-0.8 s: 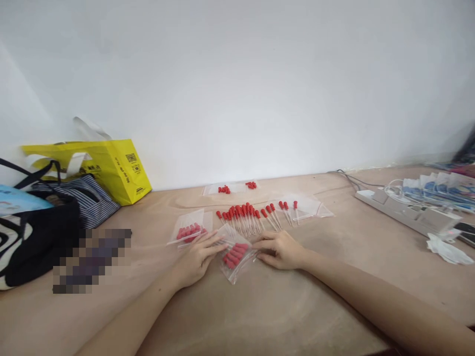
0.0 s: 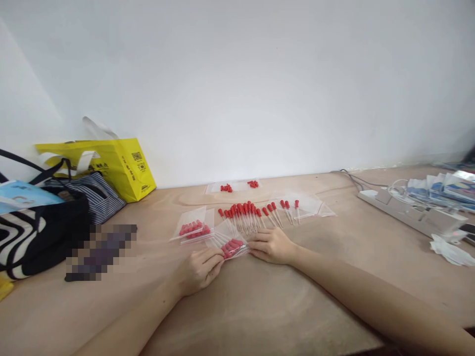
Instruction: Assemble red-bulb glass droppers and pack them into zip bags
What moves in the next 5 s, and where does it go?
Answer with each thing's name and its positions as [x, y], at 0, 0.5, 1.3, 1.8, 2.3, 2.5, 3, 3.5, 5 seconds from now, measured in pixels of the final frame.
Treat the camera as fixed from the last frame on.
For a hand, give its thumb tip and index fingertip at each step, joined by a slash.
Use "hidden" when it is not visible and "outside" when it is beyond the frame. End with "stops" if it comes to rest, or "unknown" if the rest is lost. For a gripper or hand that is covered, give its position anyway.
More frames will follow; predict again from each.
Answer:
clear zip bag for droppers: [229, 242] [228, 241] [227, 237] [224, 240] [228, 246] [229, 249] [223, 258] [200, 213] [203, 212]
clear zip bag for droppers: hidden hidden hidden hidden hidden hidden hidden [306, 208] [248, 257]
red-bulb glass dropper: [298, 211] [298, 211] [298, 211] [298, 211] [298, 211] [298, 211] [298, 211] [298, 211] [295, 201]
left hand: [221, 262]/[227, 263] [218, 260]/[222, 261] [226, 253]/[230, 252] [214, 257]/[208, 262] [226, 251]/[212, 245] [224, 257]/[213, 246] [208, 255]/[207, 248] [190, 213]/[188, 206] [233, 292]/[245, 270]
right hand: [252, 250]/[249, 249] [249, 246]/[250, 246] [240, 249]/[240, 251] [240, 247]/[247, 251] [248, 266]/[250, 260] [253, 264]/[256, 260] [304, 202]/[304, 200] [310, 202]/[317, 200] [291, 201]/[293, 199]

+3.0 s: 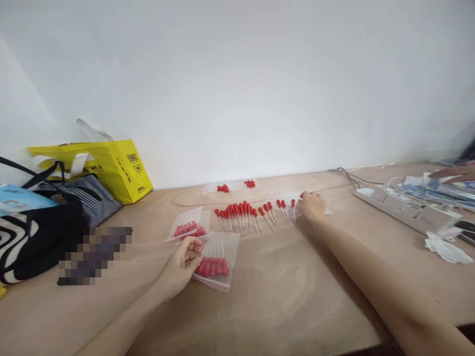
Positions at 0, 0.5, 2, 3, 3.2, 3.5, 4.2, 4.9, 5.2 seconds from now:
clear zip bag for droppers: [216, 260] [194, 214] stops
clear zip bag for droppers: hidden [303, 207] [241, 259] stops
red-bulb glass dropper: [294, 210] [294, 210] [291, 201] [273, 237] [269, 240] [277, 237] [246, 261] stops
left hand: [201, 258]/[201, 250] [184, 215]/[182, 208] [226, 294]/[239, 272] [243, 282]/[245, 249] [243, 282]/[245, 249] [243, 281]/[245, 249] [243, 280]/[246, 246] [234, 281]/[242, 257] [230, 279]/[241, 259]
right hand: [300, 201]/[300, 199] [306, 202]/[313, 200] [287, 201]/[289, 199] [281, 219]/[282, 218] [277, 224]/[278, 222] [286, 218]/[286, 218] [257, 258]/[256, 252] [269, 213]/[267, 214] unknown

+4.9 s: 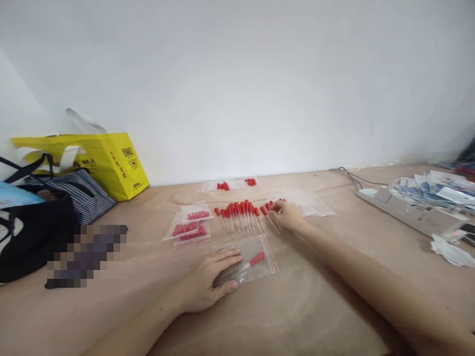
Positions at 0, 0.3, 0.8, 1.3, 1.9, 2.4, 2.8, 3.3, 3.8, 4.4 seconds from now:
red-bulb glass dropper: [272, 214] [276, 218] [283, 228] [264, 250] [246, 258] [246, 259] [246, 259] [246, 259] [246, 259] hidden
red-bulb glass dropper: [287, 210] [287, 210] [287, 210] [287, 210] [287, 210] [287, 207] [284, 209] [279, 241] [282, 239] [263, 249]

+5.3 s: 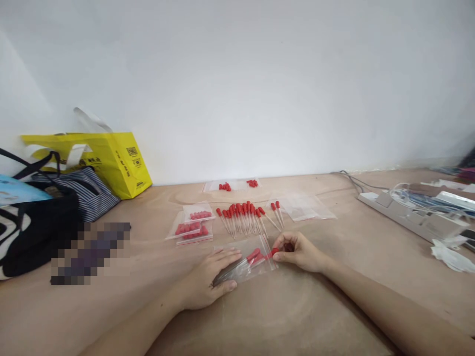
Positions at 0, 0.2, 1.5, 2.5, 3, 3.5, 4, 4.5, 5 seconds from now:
red-bulb glass dropper: [263, 259] [252, 264] [248, 268] hidden hidden hidden hidden hidden hidden
red-bulb glass dropper: [280, 213] [280, 213] [280, 212] [283, 241] [278, 245] [275, 246] [279, 247] [266, 244] [265, 244]
red-bulb glass dropper: [277, 215] [277, 215] [277, 215] [280, 247] [277, 249] [275, 251] [276, 260] stops
right hand: [273, 259]/[277, 253] [266, 262]/[265, 260] [271, 207]/[273, 206] [288, 248]/[290, 239] [280, 254]/[285, 244] [276, 259]/[282, 250] [289, 253]/[281, 252] [264, 254]/[266, 238] [274, 244]/[269, 242]

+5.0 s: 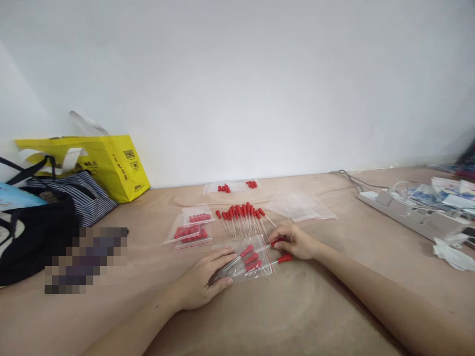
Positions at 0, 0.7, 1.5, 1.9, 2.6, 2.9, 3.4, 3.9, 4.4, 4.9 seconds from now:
red-bulb glass dropper: [266, 247] [245, 256] hidden hidden hidden hidden hidden hidden hidden hidden
red-bulb glass dropper: [276, 261] [276, 261] [287, 241] [278, 234] [259, 243] [252, 248] [246, 250] [244, 253] hidden hidden
left hand: [231, 280]/[239, 256] [231, 279]/[240, 256] [231, 279]/[238, 256] [231, 279]/[239, 257] [233, 283]/[243, 259] [234, 282]/[244, 259] [233, 283]/[244, 261] [230, 286]/[243, 262] [229, 287]/[241, 265] [227, 288]/[241, 267]
right hand: [274, 247]/[270, 245] [261, 255]/[259, 243] [296, 239]/[297, 239] [288, 235]/[288, 235] [267, 241]/[264, 240] [261, 244]/[257, 243] [259, 247]/[252, 244] [256, 247]/[259, 240] [254, 247]/[261, 245] [256, 241]/[263, 243]

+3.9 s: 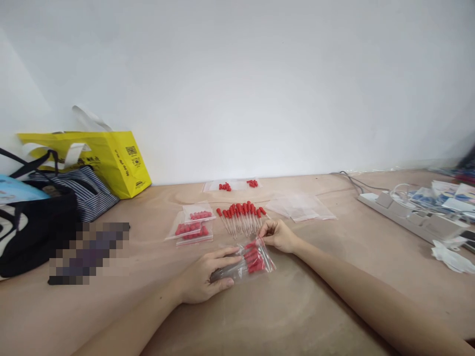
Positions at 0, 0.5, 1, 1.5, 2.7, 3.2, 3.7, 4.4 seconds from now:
clear zip bag for droppers: [247, 260] [245, 263] [245, 260] [228, 254] [226, 251] [226, 249] [226, 245] [224, 254]
left hand: [230, 283]/[243, 259] [229, 283]/[242, 262] [228, 284]/[241, 264] [206, 248]/[219, 247] [218, 275]/[220, 277] [224, 269]/[228, 272] [229, 263]/[234, 267] [210, 252]/[209, 252]
right hand: [257, 244]/[259, 238] [254, 244]/[261, 243] [256, 239]/[264, 241] [256, 270]/[244, 253] [249, 253]/[254, 259] [245, 255]/[249, 258] [236, 260]/[241, 263] [250, 254]/[250, 257]

